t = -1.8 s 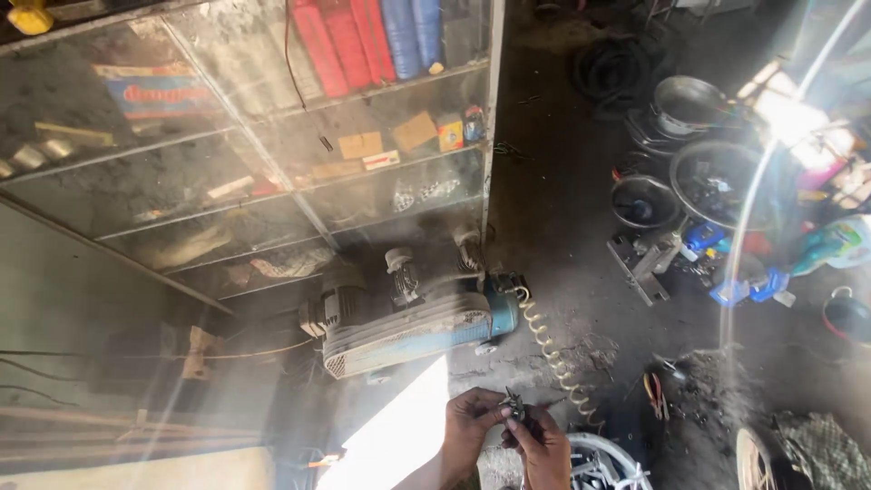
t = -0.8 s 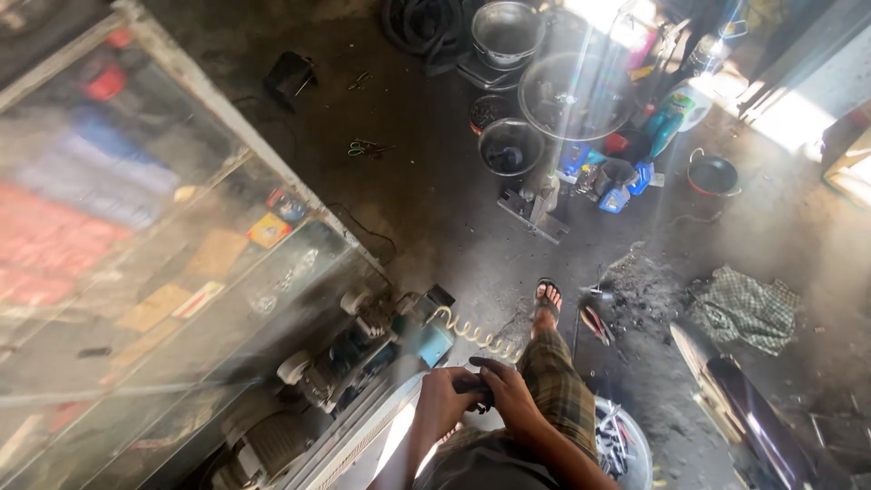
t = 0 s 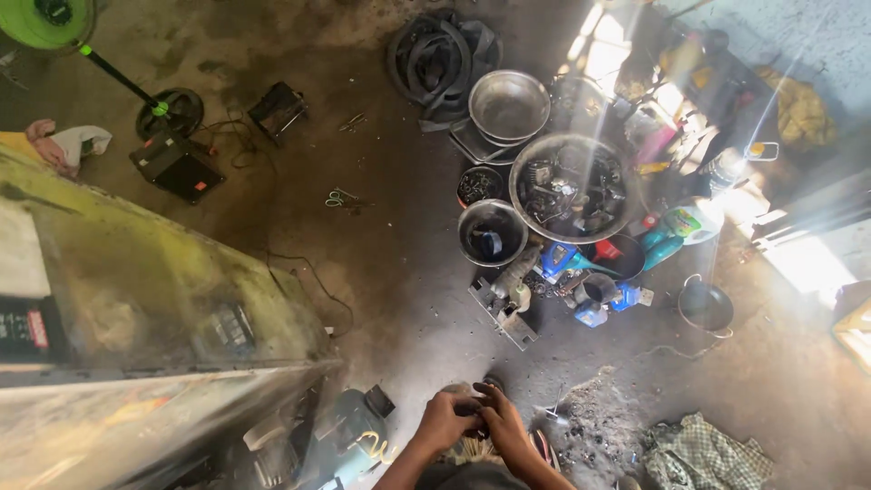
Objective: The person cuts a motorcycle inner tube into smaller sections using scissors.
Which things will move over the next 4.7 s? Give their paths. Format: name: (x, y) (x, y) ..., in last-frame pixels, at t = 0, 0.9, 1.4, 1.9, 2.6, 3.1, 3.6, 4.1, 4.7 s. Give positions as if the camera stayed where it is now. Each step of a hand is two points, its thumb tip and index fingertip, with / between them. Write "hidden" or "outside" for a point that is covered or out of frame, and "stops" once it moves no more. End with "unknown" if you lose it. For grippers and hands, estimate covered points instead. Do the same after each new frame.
small dark metal part: (472, 406) (376, 171) (365, 46) outside (458, 88) hidden hidden hidden hidden
left hand: (479, 419)/(483, 410) (380, 169)/(379, 164) (360, 49)/(359, 42) outside (401, 3)/(406, 5) (345, 51)/(346, 56) (307, 92)/(307, 99) (280, 120)/(284, 126) (281, 110)/(287, 115)
right hand: (484, 409)/(475, 387) (385, 159)/(379, 175) (380, 28)/(360, 46) outside (468, 85)/(466, 87) (518, 141)/(512, 154) (449, 135)/(448, 144) (414, 77)/(410, 96) (375, 56)/(389, 64)

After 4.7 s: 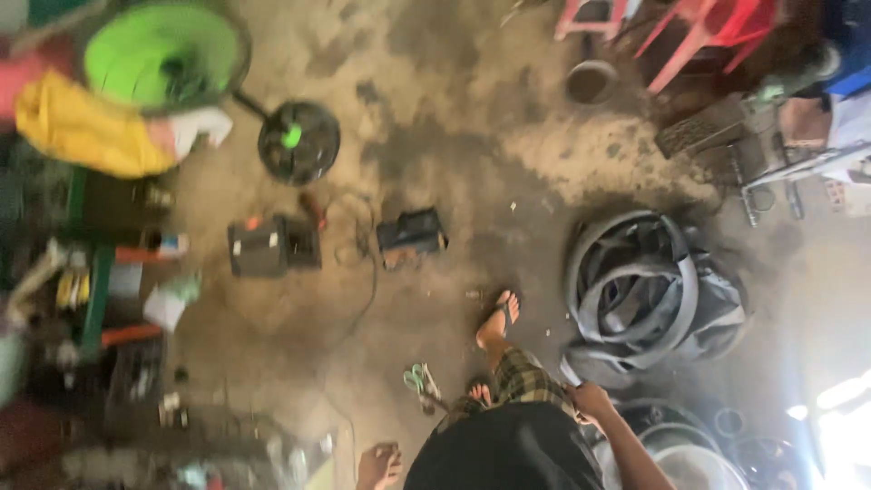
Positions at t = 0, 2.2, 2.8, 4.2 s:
cut length of gray rubber inner tube: (585, 373) (585, 373) (585, 373) (472, 417)
right hand: (564, 386)/(574, 407) (366, 265)/(358, 260) (415, 345)/(409, 349) (418, 381)/(417, 374)

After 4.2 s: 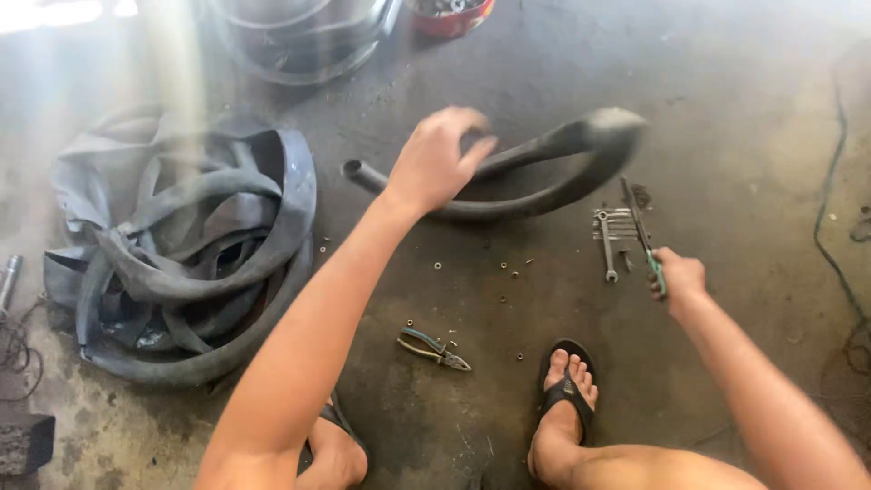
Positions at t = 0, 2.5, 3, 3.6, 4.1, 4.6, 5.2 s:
cut length of gray rubber inner tube: (599, 136) (604, 158) (594, 197) (498, 146) (533, 156) (532, 140) (511, 135)
large scissors with green handles: (646, 245) (635, 303) (635, 303) (635, 303) (635, 303) (640, 295) (605, 314)
left hand: (490, 145)/(482, 132) (508, 294)/(501, 276) (439, 321)/(444, 300) (375, 227)/(338, 219) (417, 290)/(406, 291) (398, 260)/(419, 274) (369, 233)/(401, 218)

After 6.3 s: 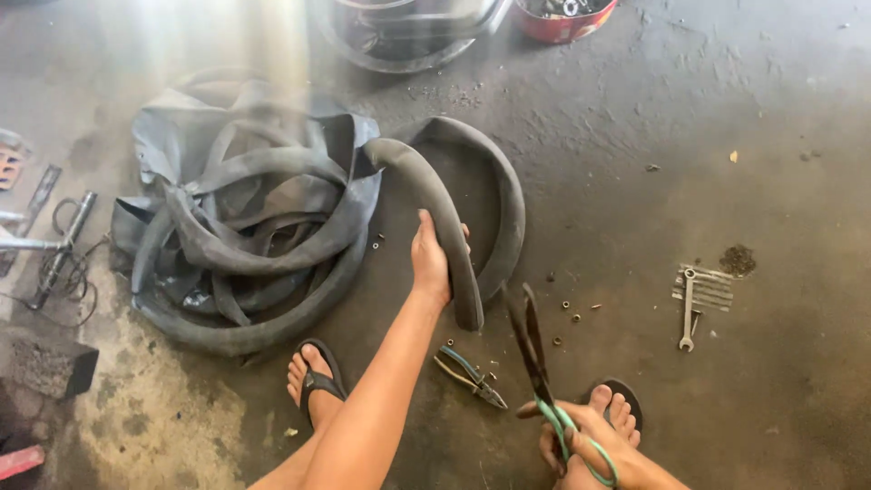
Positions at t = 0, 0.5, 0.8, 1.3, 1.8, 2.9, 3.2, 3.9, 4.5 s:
cut length of gray rubber inner tube: (401, 152) (383, 149) (393, 155) (403, 172) (401, 175) (401, 180) (401, 179) (407, 191) (410, 197)
left hand: (421, 212)/(452, 220) (396, 189)/(432, 181) (424, 204)/(458, 215) (465, 237)/(493, 252) (468, 255)/(493, 272) (472, 256)/(495, 271) (477, 261)/(498, 273) (487, 277)/(509, 280) (497, 290)/(511, 279)
right hand: (566, 432)/(527, 411) (560, 441)/(522, 404) (549, 426)/(512, 387) (554, 415)/(514, 391) (564, 423)/(515, 408) (535, 418)/(539, 428) (538, 419)/(547, 431) (538, 417)/(552, 438) (544, 415)/(545, 432)

